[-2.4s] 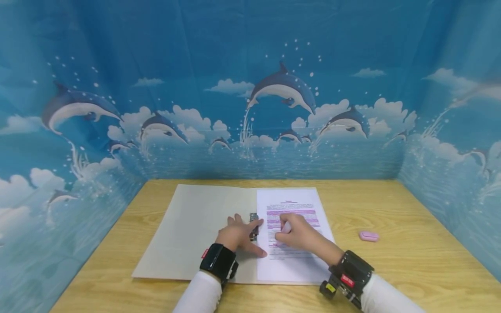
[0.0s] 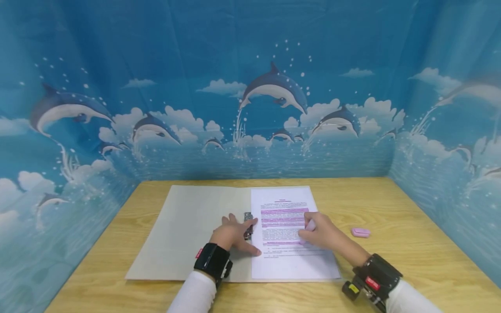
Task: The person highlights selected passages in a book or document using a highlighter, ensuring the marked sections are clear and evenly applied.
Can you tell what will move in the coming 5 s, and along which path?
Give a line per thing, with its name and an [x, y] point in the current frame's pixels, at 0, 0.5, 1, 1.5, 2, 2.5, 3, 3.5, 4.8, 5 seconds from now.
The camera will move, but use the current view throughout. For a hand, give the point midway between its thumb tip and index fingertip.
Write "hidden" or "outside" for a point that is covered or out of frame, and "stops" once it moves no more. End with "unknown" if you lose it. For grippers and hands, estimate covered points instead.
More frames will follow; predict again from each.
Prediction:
pink highlighter: [310, 227] [317, 227] [324, 226] [329, 227] [326, 225] [288, 224] [271, 229] [270, 229] [279, 229] [282, 229]
right hand: [303, 233] [311, 233] [317, 232] [323, 232] [319, 229] [282, 230] [264, 235] [263, 236] [272, 234] [275, 235]

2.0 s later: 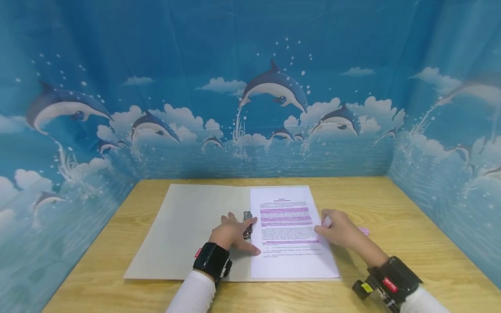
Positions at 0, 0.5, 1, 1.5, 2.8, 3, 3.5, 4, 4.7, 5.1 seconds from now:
pink highlighter: [326, 224] [287, 223] [271, 229] [270, 228] [279, 228] [281, 228] [285, 228] stops
right hand: [319, 229] [281, 230] [263, 234] [262, 235] [272, 234] [275, 234] [279, 234] stops

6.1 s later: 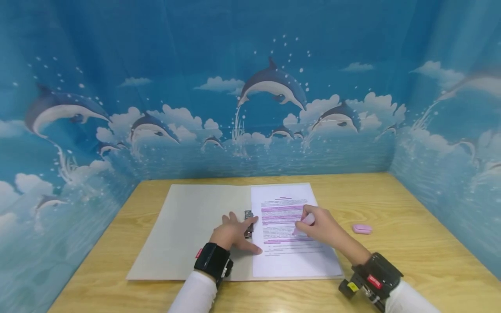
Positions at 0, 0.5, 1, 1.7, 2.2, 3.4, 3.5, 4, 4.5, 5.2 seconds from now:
pink highlighter: [307, 222] [295, 227] [281, 232] [279, 232] [280, 234] [291, 232] [291, 232] [295, 232] [303, 232] [318, 233]
right hand: [299, 225] [286, 232] [274, 236] [272, 237] [274, 238] [286, 236] [286, 236] [291, 236] [299, 235] [311, 235]

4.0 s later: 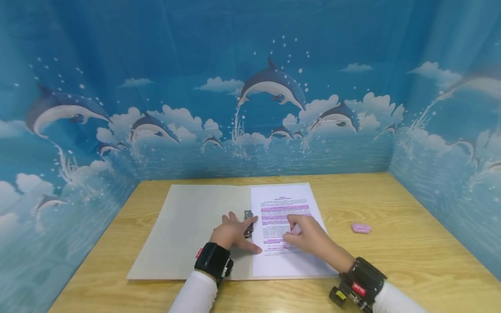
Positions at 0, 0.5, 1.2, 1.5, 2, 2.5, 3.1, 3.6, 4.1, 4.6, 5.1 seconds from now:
pink highlighter: [295, 231] [302, 232] [317, 232] [323, 231] [331, 230] [332, 230] [289, 232] [274, 235] [274, 234] [278, 234] [288, 234]
right hand: [290, 235] [298, 235] [311, 235] [314, 236] [323, 236] [325, 234] [284, 236] [267, 238] [268, 238] [274, 238] [283, 238]

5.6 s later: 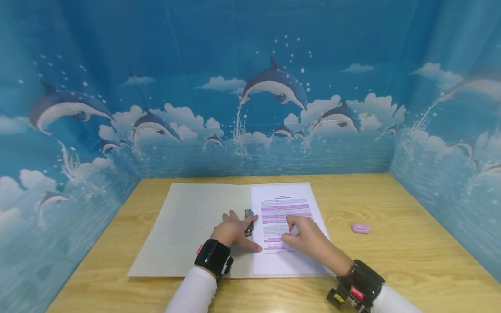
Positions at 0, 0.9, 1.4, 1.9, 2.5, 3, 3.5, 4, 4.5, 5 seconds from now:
pink highlighter: [294, 232] [313, 224] [352, 194] [373, 193] [379, 195] [360, 196] [319, 229] [310, 240] [306, 253] [305, 259]
pink highlighter cap: [361, 229] [361, 229] [361, 229] [361, 229] [351, 229] [342, 229] [278, 231] [279, 240] [282, 254] [284, 258]
left hand: [257, 233] [258, 231] [309, 228] [364, 229] [368, 229] [342, 232] [284, 236] [283, 244] [286, 255] [290, 261]
right hand: [288, 236] [312, 222] [353, 195] [375, 194] [380, 196] [359, 198] [318, 231] [310, 242] [303, 254] [304, 260]

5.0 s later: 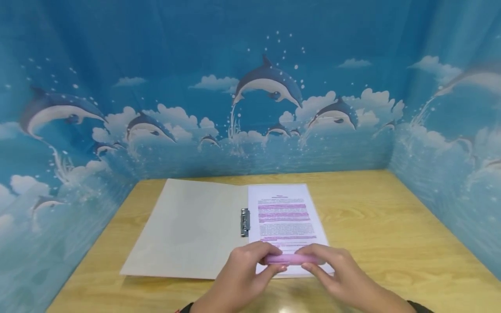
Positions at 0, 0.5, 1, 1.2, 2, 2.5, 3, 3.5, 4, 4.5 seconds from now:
pink highlighter: [297, 260] [298, 259] [354, 221] stops
pink highlighter cap: [276, 260] [281, 255] [349, 210] stops
beige clip folder: [228, 227] [228, 227] [228, 227] [228, 227] [228, 227] [228, 228] [234, 224] [251, 222] [279, 218] [280, 224]
left hand: [283, 262] [279, 256] [192, 216] [160, 215] [145, 236] [143, 230] [151, 190] [234, 213] [252, 240] [257, 246]
right hand: [298, 261] [303, 263] [353, 221] [354, 222] [319, 235] [318, 242] [317, 243] [317, 243] [316, 245] [322, 227]

